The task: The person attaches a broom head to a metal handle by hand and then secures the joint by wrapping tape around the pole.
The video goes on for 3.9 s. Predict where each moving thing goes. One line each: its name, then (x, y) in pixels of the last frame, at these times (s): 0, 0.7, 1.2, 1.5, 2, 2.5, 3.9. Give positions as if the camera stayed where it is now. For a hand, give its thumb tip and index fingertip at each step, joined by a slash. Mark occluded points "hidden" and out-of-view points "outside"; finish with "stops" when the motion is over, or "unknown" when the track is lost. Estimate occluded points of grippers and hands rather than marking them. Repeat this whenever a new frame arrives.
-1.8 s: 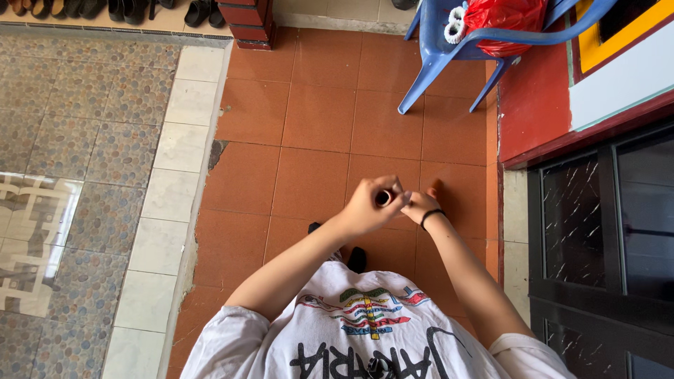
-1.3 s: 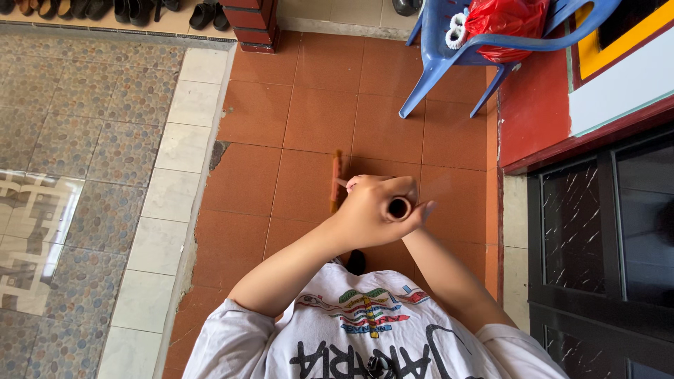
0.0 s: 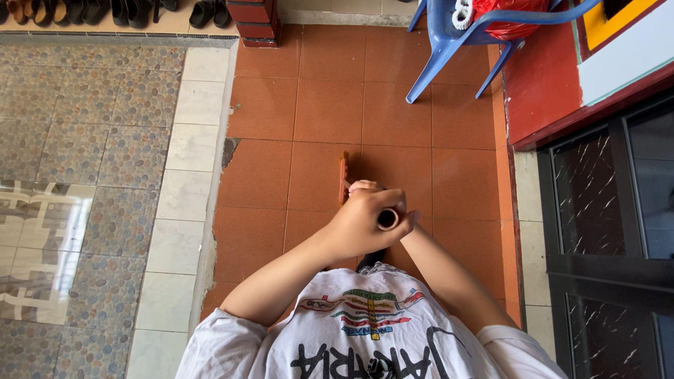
broom with metal handle and orange head: (358, 193) (409, 211) (366, 204) (333, 205) (381, 212) (420, 230) (414, 272)
left hand: (413, 220)/(396, 217) (395, 206)/(387, 208) (382, 225)/(375, 222) (386, 239)/(370, 239) (360, 194)/(338, 203) (426, 222)/(415, 224) (411, 264)/(390, 266)
right hand: (356, 188)/(351, 187) (415, 214)/(418, 213) (353, 200)/(354, 202) (343, 201)/(334, 205) (384, 218)/(391, 218) (415, 234)/(420, 232) (411, 270)/(417, 273)

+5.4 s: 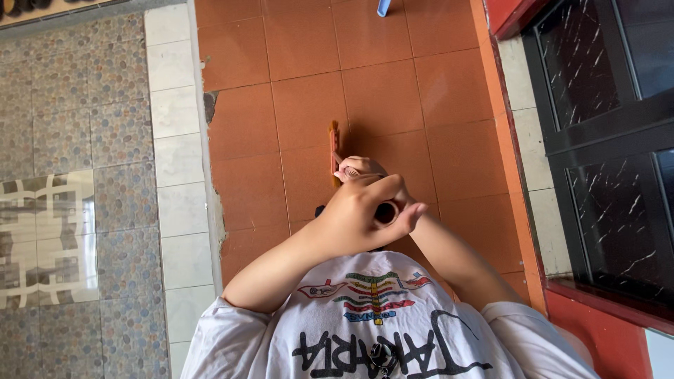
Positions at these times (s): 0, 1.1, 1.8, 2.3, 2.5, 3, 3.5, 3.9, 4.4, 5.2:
broom with metal handle and orange head: (353, 175) (376, 179) (352, 169) (403, 220) (402, 214) (412, 207) (461, 275) (464, 278) (463, 230) (464, 302)
left hand: (419, 212)/(398, 213) (370, 171)/(356, 169) (334, 165)/(306, 164) (402, 199)/(392, 196) (406, 219)/(390, 210) (403, 243)/(380, 227) (480, 252)/(461, 243) (475, 317)/(462, 295) (485, 335)/(471, 309) (492, 301)/(478, 288)
right hand: (340, 183)/(341, 174) (375, 183)/(376, 187) (357, 176)/(358, 173) (399, 225)/(403, 227) (391, 211)/(393, 211) (398, 202)/(404, 198) (446, 276)/(451, 281) (446, 260)/(443, 260) (442, 213)/(441, 215) (447, 296)/(450, 302)

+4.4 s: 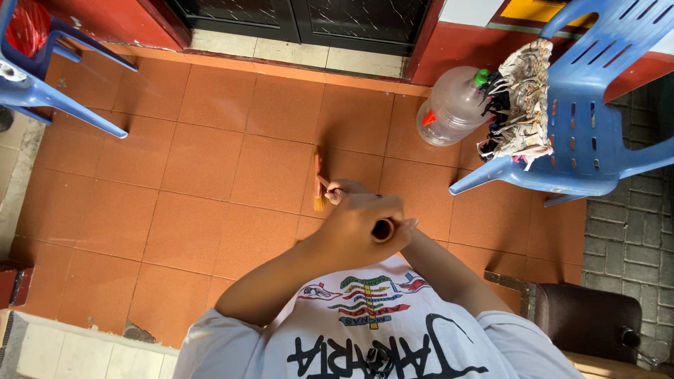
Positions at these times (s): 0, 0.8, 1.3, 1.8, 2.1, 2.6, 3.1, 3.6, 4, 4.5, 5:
broom with metal handle and orange head: (340, 195) (411, 210) (371, 201) (354, 180) (373, 181) (314, 194) (335, 183) (340, 193) (294, 212) (311, 194) (325, 194)
left hand: (415, 227)/(391, 230) (402, 198)/(390, 205) (412, 223)/(396, 222) (345, 184)/(322, 199) (356, 175)/(348, 185) (353, 203)/(341, 207) (306, 185)/(292, 199) (332, 192)/(323, 203) (320, 210)/(311, 222) (278, 200)/(276, 216) (315, 191)/(313, 198)
right hand: (330, 199)/(332, 200) (409, 217)/(416, 216) (352, 203)/(347, 203) (350, 187)/(353, 184) (378, 186)/(380, 184) (318, 200)/(316, 204) (341, 190)/(346, 184) (340, 196)/(345, 196) (292, 219)/(295, 220) (324, 195)/(324, 190) (329, 201)/(333, 199)

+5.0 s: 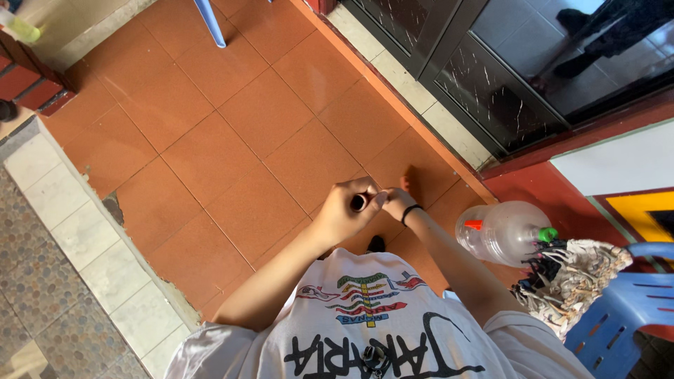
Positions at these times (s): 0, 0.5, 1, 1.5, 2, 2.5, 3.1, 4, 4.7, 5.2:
broom with metal handle and orange head: (381, 197) (335, 195) (378, 174) (340, 177) (330, 183) (371, 185) (283, 197) (357, 169) (327, 185) (300, 216)
left hand: (382, 198)/(375, 201) (338, 206)/(321, 219) (358, 164)/(352, 171) (363, 186)/(359, 183) (304, 190)/(289, 202) (350, 172)/(343, 188) (300, 202)/(296, 213) (328, 152)/(326, 170) (337, 179)/(336, 188) (331, 231)/(303, 244)
right hand: (376, 200)/(380, 201) (332, 197)/(337, 196) (386, 180)/(393, 178) (330, 183)/(332, 182) (338, 186)/(346, 183) (380, 189)/(386, 187) (287, 201)/(293, 198) (368, 176)/(372, 171) (323, 187)/(326, 191) (304, 218)/(306, 217)

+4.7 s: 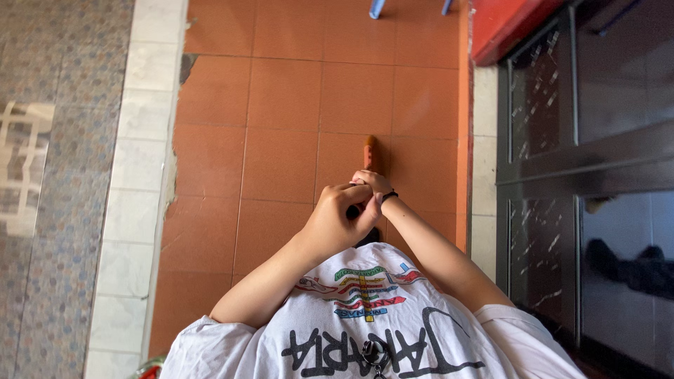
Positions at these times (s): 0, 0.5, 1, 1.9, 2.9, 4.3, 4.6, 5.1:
broom with metal handle and orange head: (361, 185) (321, 197) (384, 194) (331, 210) (385, 208) (274, 187) (285, 185) (312, 207)
left hand: (379, 199)/(371, 204) (344, 250)/(313, 241) (365, 177)/(358, 147) (365, 239)/(359, 210) (361, 205)/(358, 181) (280, 216)/(255, 196) (293, 201)/(287, 204) (320, 218)/(318, 223)
right hand: (354, 178)/(354, 183) (320, 193)/(323, 193) (389, 200)/(398, 201) (319, 207)/(322, 206) (397, 208)/(403, 208) (257, 211)/(260, 208) (274, 209)/(270, 204) (288, 108)/(295, 111)

